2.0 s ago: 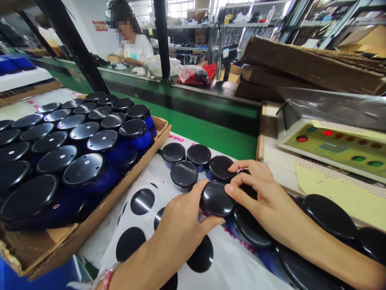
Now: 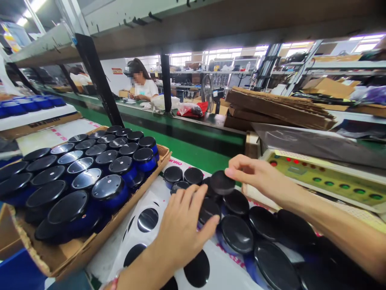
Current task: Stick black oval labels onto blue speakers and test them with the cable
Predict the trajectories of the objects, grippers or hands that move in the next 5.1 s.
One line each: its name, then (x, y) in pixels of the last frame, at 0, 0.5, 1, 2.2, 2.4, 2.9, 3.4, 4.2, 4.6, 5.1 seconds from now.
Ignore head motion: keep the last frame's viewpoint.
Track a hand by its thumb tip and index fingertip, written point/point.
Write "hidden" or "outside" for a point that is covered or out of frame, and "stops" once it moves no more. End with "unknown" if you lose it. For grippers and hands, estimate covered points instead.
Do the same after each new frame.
blue speaker with black top: (180, 188) (180, 188) (180, 188) (180, 188) (180, 188) (180, 188) (179, 192) (181, 196) (183, 197) (186, 197)
black oval label: (222, 182) (213, 186) stops
black oval label: hidden hidden hidden (172, 240) (171, 242) (202, 178) (182, 191) stops
left hand: (212, 216)/(208, 187) (209, 204)/(204, 185) (209, 203)/(204, 184) (167, 218)/(172, 211) (168, 217)/(172, 210) (181, 209)/(173, 186) (186, 208)/(177, 185) (187, 208)/(178, 187) (187, 208)/(179, 187) (187, 207)/(180, 181)
right hand: (225, 178)/(234, 184) (214, 175)/(222, 182) (215, 176)/(222, 183) (210, 280)/(190, 277) (203, 275)/(189, 277) (199, 172)/(207, 169) (181, 178)/(190, 184) (185, 183)/(189, 190) (185, 183)/(189, 189) (185, 181)/(193, 190)

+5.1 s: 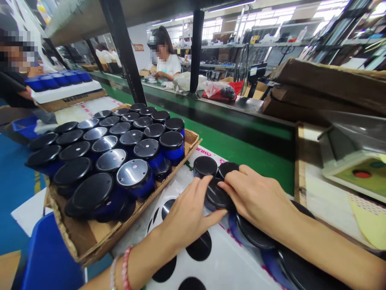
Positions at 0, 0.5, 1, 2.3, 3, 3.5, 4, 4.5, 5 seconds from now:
black oval label: hidden outside outside (233, 172) (232, 173) (233, 173) (231, 171) (234, 174) (234, 174)
left hand: (222, 211)/(215, 178) (201, 207)/(206, 188) (201, 209)/(206, 193) (232, 185)/(227, 165) (231, 184)/(228, 166) (232, 185)/(227, 166) (236, 182)/(228, 167) (193, 193)/(206, 179) (165, 231)/(177, 223)
right hand: (225, 180)/(234, 192) outside outside (236, 160)/(244, 170) (235, 162)/(242, 170) (235, 162)/(241, 167) (235, 175)/(227, 169) (228, 223)/(216, 227) (204, 276)/(187, 280)

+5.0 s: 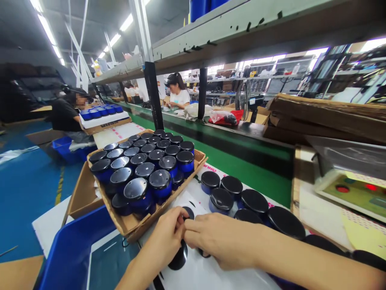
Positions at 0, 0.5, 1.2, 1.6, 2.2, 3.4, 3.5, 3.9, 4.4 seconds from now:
blue speaker with black top: (210, 182) (210, 180) (209, 182) (209, 182) (209, 182) (210, 179) (213, 170) (209, 157) (206, 141)
blue speaker with black top: (232, 187) (232, 187) hidden hidden hidden (230, 184) (228, 174) (222, 158) hidden
black oval label: (187, 214) (211, 171) (210, 179) (210, 180) (210, 179) hidden hidden hidden hidden
left hand: (180, 224)/(189, 220) (214, 189)/(212, 167) (213, 191)/(208, 177) (213, 191)/(207, 176) (213, 191)/(207, 176) (208, 191)/(218, 173) (210, 174)/(222, 155) (216, 141)/(213, 136) (214, 171)/(221, 160)
right hand: (210, 257)/(197, 258) (214, 159)/(218, 166) (212, 170)/(217, 174) (212, 171)/(218, 175) (214, 171)/(218, 176) (239, 197)/(221, 178) (227, 180)/(223, 169) (218, 157)/(221, 156) (231, 175)/(221, 165)

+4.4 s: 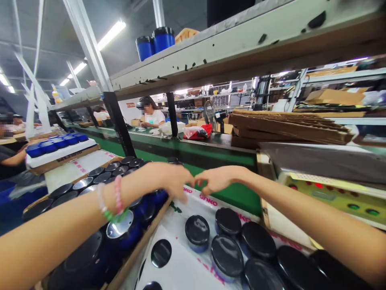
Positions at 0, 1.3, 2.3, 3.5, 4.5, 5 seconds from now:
blue speaker with black top: (228, 223) (212, 183) (199, 175) hidden hidden hidden
blue speaker with black top: (227, 259) (227, 259) (234, 189) (210, 192) stops
blue speaker with black top: (258, 241) (258, 241) (330, 280) (227, 196) stops
blue speaker with black top: hidden hidden outside (254, 175) (252, 187) (244, 185)
left hand: (184, 198)/(191, 183) (215, 247)/(220, 213) (240, 198)/(238, 181) (221, 218)/(226, 214) (226, 224)/(231, 220) (223, 221)/(228, 222)
right hand: (202, 197)/(194, 187) (221, 188)/(214, 176) outside/(277, 244) (252, 175)/(255, 173) (245, 189)/(244, 180) (240, 187)/(238, 179)

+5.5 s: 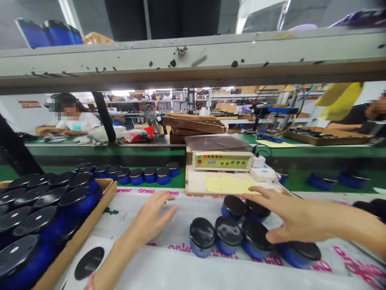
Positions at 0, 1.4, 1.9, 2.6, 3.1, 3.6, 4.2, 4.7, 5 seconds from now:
blue speaker with black top: (202, 237) (141, 161) (142, 161) (155, 163) hidden hidden hidden hidden hidden
blue speaker with black top: hidden hidden hidden hidden hidden (231, 205) (218, 196) (164, 172) (163, 173)
left hand: (175, 206)/(176, 202) (145, 157)/(144, 154) (145, 157)/(143, 156) (164, 162)/(163, 160) (151, 163)/(148, 160) (164, 166)/(163, 160) (154, 164)/(155, 157) (151, 174)/(151, 167) (142, 162)/(141, 158)

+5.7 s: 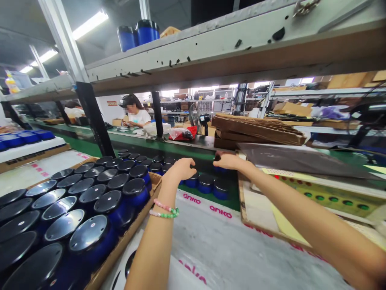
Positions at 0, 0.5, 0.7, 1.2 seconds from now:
blue speaker with black top: (222, 161) (235, 185) (235, 187) (232, 189)
left hand: (197, 169)/(195, 165) (227, 192)/(225, 181) unknown
right hand: (213, 164)/(214, 160) (228, 182)/(226, 177) (233, 189)/(227, 177) (230, 190)/(226, 180)

